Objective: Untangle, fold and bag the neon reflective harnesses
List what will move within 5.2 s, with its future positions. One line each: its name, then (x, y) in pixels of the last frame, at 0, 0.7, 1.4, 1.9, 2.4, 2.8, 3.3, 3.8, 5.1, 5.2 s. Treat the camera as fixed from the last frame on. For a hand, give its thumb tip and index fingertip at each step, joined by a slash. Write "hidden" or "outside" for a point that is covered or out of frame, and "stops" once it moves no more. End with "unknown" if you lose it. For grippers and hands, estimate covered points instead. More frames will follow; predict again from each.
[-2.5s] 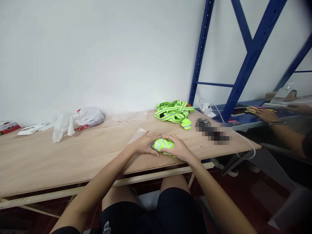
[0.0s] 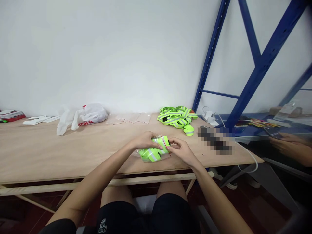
folded neon reflective harness: (156, 149) (152, 150) (151, 154) (145, 151) (142, 145) (154, 151) (155, 153) (153, 164) (150, 189) (152, 190)
clear zip bag: (152, 151) (151, 152) (152, 154) (150, 152) (146, 146) (156, 149) (155, 150) (152, 163) (148, 190) (149, 190)
left hand: (164, 149)/(163, 144) (165, 153)/(163, 145) (164, 143)/(166, 148) (167, 143)/(163, 152) (172, 145)/(173, 152) (163, 131)/(163, 139) (151, 126)/(153, 132) (142, 147)/(144, 147) (136, 165)/(136, 167) (138, 169)/(137, 169)
right hand: (165, 148)/(165, 144) (161, 151)/(166, 148) (158, 153)/(165, 150) (160, 153)/(163, 156) (161, 153)/(164, 157) (173, 143)/(170, 141) (171, 140)/(170, 141) (165, 145)/(165, 146) (158, 157)/(159, 161) (159, 157)/(159, 161)

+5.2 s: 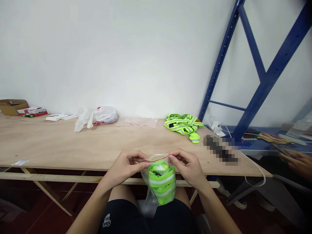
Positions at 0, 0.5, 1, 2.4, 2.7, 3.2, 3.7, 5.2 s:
folded neon reflective harness: (162, 183) (153, 187) (155, 188) (154, 187) (157, 187) (156, 180) (163, 176) (159, 183)
clear zip bag: (159, 183) (150, 187) (152, 190) (153, 189) (156, 189) (154, 180) (161, 175) (157, 182)
left hand: (151, 163)/(149, 164) (147, 163)/(145, 168) (152, 170)/(152, 170) (154, 166)/(154, 171) (154, 166)/(154, 171) (150, 159)/(150, 163) (149, 156)/(149, 161) (155, 163)/(150, 165)
right hand: (169, 156)/(168, 160) (161, 162)/(161, 166) (159, 165)/(159, 171) (160, 168)/(158, 170) (162, 167)/(159, 171) (167, 162)/(165, 164) (172, 156)/(172, 160) (166, 164)/(163, 166)

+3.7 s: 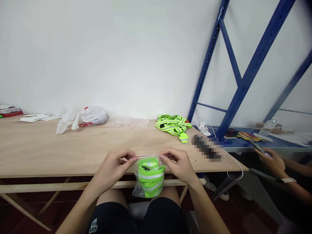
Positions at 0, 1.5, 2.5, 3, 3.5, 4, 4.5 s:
folded neon reflective harness: (151, 177) (142, 184) (144, 179) (143, 179) (145, 180) (144, 177) (150, 120)
clear zip bag: (149, 176) (140, 183) (141, 178) (141, 178) (142, 178) (141, 177) (150, 120)
left hand: (137, 157)/(137, 162) (143, 164)/(139, 166) unknown
right hand: (160, 156)/(160, 159) (154, 164)/(151, 166) (157, 162)/(155, 164) (157, 162)/(154, 163) (158, 161)/(156, 164) (155, 154)/(153, 157) (157, 132)/(155, 125)

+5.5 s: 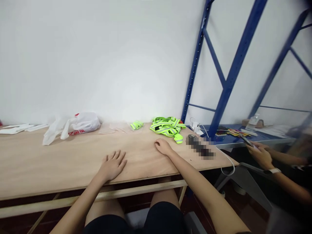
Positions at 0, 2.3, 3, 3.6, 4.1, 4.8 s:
neon reflective harness with black buckles: hidden (144, 158) (141, 156) (124, 150) (131, 150) (133, 150)
left hand: (127, 160)/(125, 153) (135, 141)/(136, 140) (134, 144)/(132, 144) (113, 138)/(114, 140) (119, 146)/(123, 145) (123, 144)/(123, 144)
right hand: (157, 144)/(155, 144) (141, 153)/(138, 151) (141, 142)/(141, 144) (153, 137)/(151, 138) (154, 140)/(155, 138) (156, 140)/(156, 139)

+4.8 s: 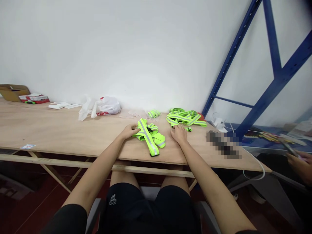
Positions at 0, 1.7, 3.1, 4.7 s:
neon reflective harness with black buckles: (150, 136) (149, 136) (153, 130) (147, 132)
left hand: (141, 129)/(141, 129) (146, 129)/(149, 123) (145, 117)/(143, 115) (92, 106)/(89, 102)
right hand: (172, 130)/(172, 129) (150, 134)/(152, 133) (181, 121)/(178, 120) (213, 121)/(215, 123)

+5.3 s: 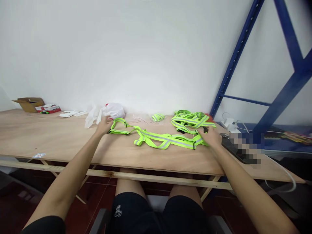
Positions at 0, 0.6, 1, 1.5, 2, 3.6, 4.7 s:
neon reflective harness with black buckles: (155, 138) (154, 139) (152, 130) (154, 115) (172, 148) (184, 146) hidden
left hand: (116, 122)/(112, 117) (138, 135)/(140, 135) (135, 117)/(134, 116) (118, 86)/(115, 86) (129, 123)/(130, 125) (133, 139)/(130, 145) unknown
right hand: (196, 129)/(205, 129) (168, 143)/(168, 138) (177, 120)/(174, 118) (200, 85)/(200, 85) (206, 103)/(211, 103) (219, 77)/(232, 75) unknown

